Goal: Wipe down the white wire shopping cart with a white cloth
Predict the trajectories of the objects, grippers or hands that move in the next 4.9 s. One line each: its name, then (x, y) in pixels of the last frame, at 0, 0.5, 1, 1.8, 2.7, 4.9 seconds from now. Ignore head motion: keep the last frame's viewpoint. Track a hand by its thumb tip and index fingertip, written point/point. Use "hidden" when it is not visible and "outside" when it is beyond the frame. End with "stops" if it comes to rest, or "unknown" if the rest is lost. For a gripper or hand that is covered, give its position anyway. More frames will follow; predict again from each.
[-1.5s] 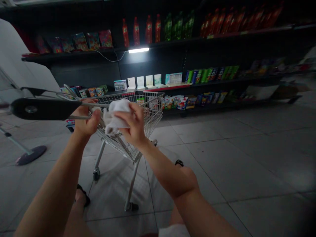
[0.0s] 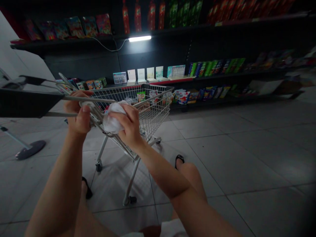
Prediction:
white wire shopping cart: (128, 122) (127, 123) (126, 128) (125, 127) (116, 123) (102, 138)
white cloth: (113, 117) (77, 101) (86, 111) (119, 110) (129, 142) hidden
left hand: (87, 109)/(92, 107) (102, 95)/(95, 100) (105, 126)/(93, 106) (98, 119)/(87, 107) (111, 107)/(103, 112) (103, 122)/(93, 95)
right hand: (119, 125)/(111, 119) (93, 112)/(78, 100) (95, 114)/(78, 109) (118, 108)/(112, 109) (130, 144)/(127, 141) unknown

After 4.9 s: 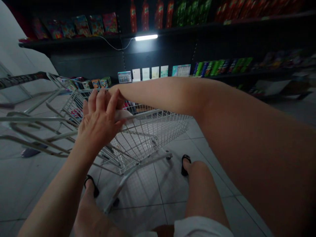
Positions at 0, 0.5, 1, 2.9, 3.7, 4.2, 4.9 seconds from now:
white wire shopping cart: (123, 135) (127, 134) (128, 134) (124, 126) (132, 123) (130, 119) (130, 124)
white cloth: hidden hidden (137, 114) (153, 109) (174, 100) (149, 119) (132, 149)
left hand: (124, 119)/(116, 90) (124, 119)/(117, 95) (124, 118)/(117, 98) (129, 121)/(116, 114) (155, 103)/(144, 107) stops

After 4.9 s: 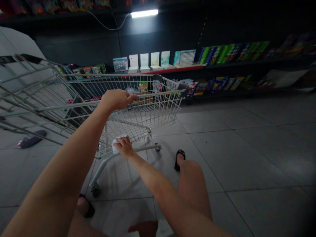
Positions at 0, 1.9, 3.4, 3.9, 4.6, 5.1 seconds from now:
white wire shopping cart: (111, 118) (95, 123) hidden (82, 125) (87, 119) (88, 118)
white cloth: (118, 144) (175, 97) (145, 122) (131, 150) (133, 134) (135, 151)
left hand: (137, 95)/(128, 99) (119, 102)/(114, 104) unknown
right hand: (116, 146)/(113, 146) (172, 102)/(177, 88) (148, 124)/(148, 126) (134, 153)/(131, 147) (137, 134)/(134, 125) (133, 154)/(130, 148)

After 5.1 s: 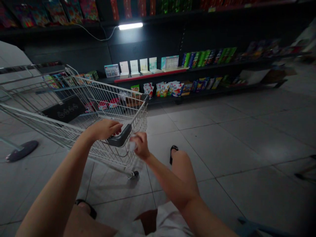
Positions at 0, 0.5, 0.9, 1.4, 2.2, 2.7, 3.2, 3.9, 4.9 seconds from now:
white wire shopping cart: (91, 118) (91, 119) (91, 119) (91, 120) (88, 121) (91, 120) (91, 123) (91, 126) (87, 122)
white cloth: (132, 144) (142, 128) (142, 137) (140, 129) (135, 114) (135, 112) (142, 118) (122, 144) (116, 153)
right hand: (131, 147)/(128, 142) (138, 131)/(138, 128) (139, 139)/(139, 138) unknown

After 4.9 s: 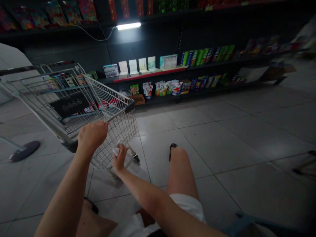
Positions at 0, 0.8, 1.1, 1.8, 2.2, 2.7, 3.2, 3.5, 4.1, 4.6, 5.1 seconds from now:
white wire shopping cart: (88, 120) (83, 125) (82, 127) (85, 124) stops
white cloth: (117, 149) (115, 125) (119, 106) (121, 152) (125, 154) (129, 151) (129, 142) (123, 162) (130, 164) (112, 105) (115, 106)
left hand: (108, 125)/(101, 128) (94, 139)/(85, 143) (82, 142)/(77, 147) (113, 133)/(109, 138) (112, 134)/(113, 131) (121, 132)/(109, 141) (117, 129)/(109, 142) (116, 129)/(108, 142) (118, 131)/(108, 142) (121, 138)/(109, 142) (122, 142)/(110, 145)
right hand: (117, 152)/(117, 148) (117, 111)/(118, 116) (117, 100)/(116, 100) (123, 146)/(118, 141) (127, 152)/(123, 146) (125, 154)/(123, 153) (129, 147)/(128, 143) (123, 157)/(120, 158) (129, 153)/(131, 153) (116, 109)/(112, 109) (118, 105)/(113, 106)

